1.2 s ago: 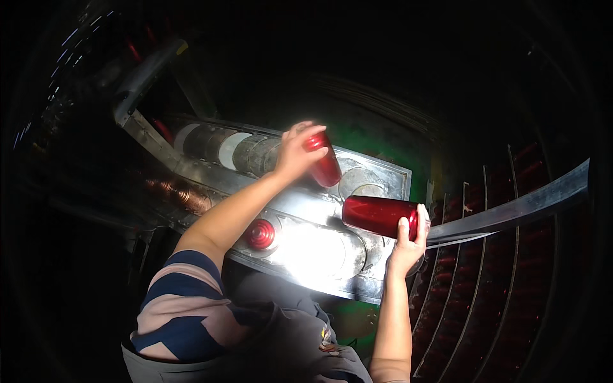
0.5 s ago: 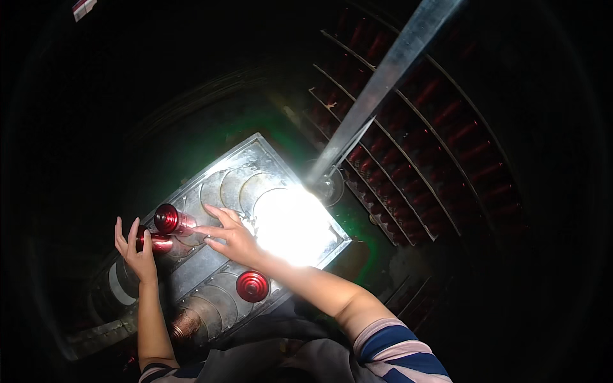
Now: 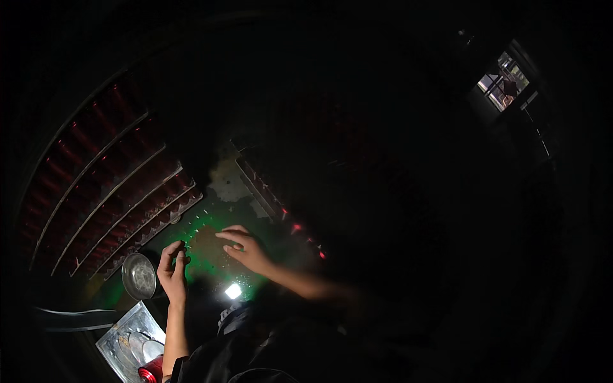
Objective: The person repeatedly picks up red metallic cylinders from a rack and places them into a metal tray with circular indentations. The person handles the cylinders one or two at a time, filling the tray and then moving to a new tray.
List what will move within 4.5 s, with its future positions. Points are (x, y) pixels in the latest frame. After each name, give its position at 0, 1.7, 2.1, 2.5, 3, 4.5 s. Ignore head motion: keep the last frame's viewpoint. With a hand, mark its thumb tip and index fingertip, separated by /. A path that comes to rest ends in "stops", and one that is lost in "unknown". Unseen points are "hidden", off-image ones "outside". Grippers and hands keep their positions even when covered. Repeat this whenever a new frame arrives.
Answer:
red metallic cylinder: hidden (228, 178) (81, 237) (65, 253) (62, 254) outside
red metallic cylinder: hidden (314, 181) (111, 185) (60, 209) (65, 206) outside
left hand: (179, 253)/(178, 243) (208, 181)/(197, 166) (79, 256)/(84, 249) (68, 261)/(69, 247) (64, 271)/(66, 257) unknown
right hand: (225, 249)/(218, 234) (333, 177)/(335, 167) (119, 212)/(110, 196) (63, 207)/(58, 220) (68, 212)/(64, 226) outside

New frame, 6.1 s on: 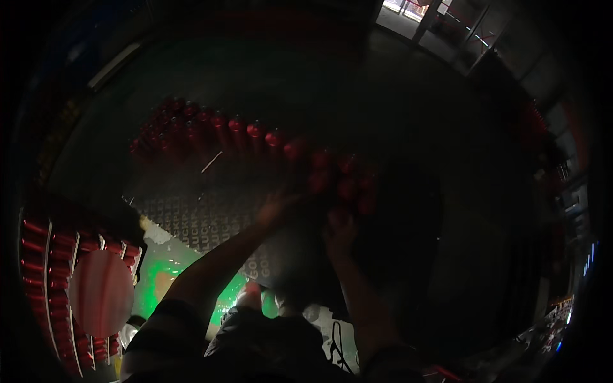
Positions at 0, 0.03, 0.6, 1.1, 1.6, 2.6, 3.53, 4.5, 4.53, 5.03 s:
red metallic cylinder: (317, 183) (317, 183) (296, 184) (110, 308) (65, 353) (69, 362) hidden outside stops
red metallic cylinder: (339, 214) (339, 214) (339, 226) (184, 257) (54, 318) hidden hidden hidden hidden hidden
left hand: (289, 213)/(296, 195) (300, 209)/(308, 192) (307, 196)/(311, 180) (100, 321)/(90, 310) (75, 364)/(71, 353) (78, 367)/(69, 354) unknown
right hand: (329, 224)/(340, 212) (330, 224)/(339, 211) (330, 231)/(336, 219) (197, 238)/(198, 219) (59, 314)/(59, 322) (55, 334)/(57, 343) unknown

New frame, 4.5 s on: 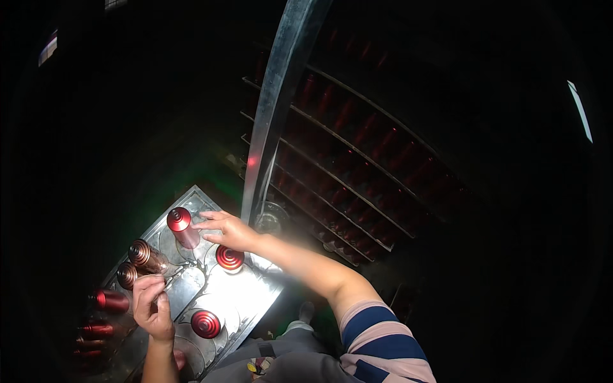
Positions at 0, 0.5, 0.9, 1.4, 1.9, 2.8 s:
red metallic cylinder: hidden hidden hidden (351, 37) (346, 37) (256, 129)
red metallic cylinder: hidden hidden (399, 57) (380, 56) (389, 60) (305, 66)
left hand: (164, 295)/(162, 284) (348, 125)/(353, 107) (350, 46)/(355, 33) (357, 40)/(363, 31) (350, 40)/(350, 26) (250, 138)/(261, 137)
right hand: (208, 241)/(196, 229) (421, 160)/(419, 144) (414, 87)/(414, 73) (377, 50)/(379, 44) (390, 55)/(392, 47) (315, 69)/(297, 70)

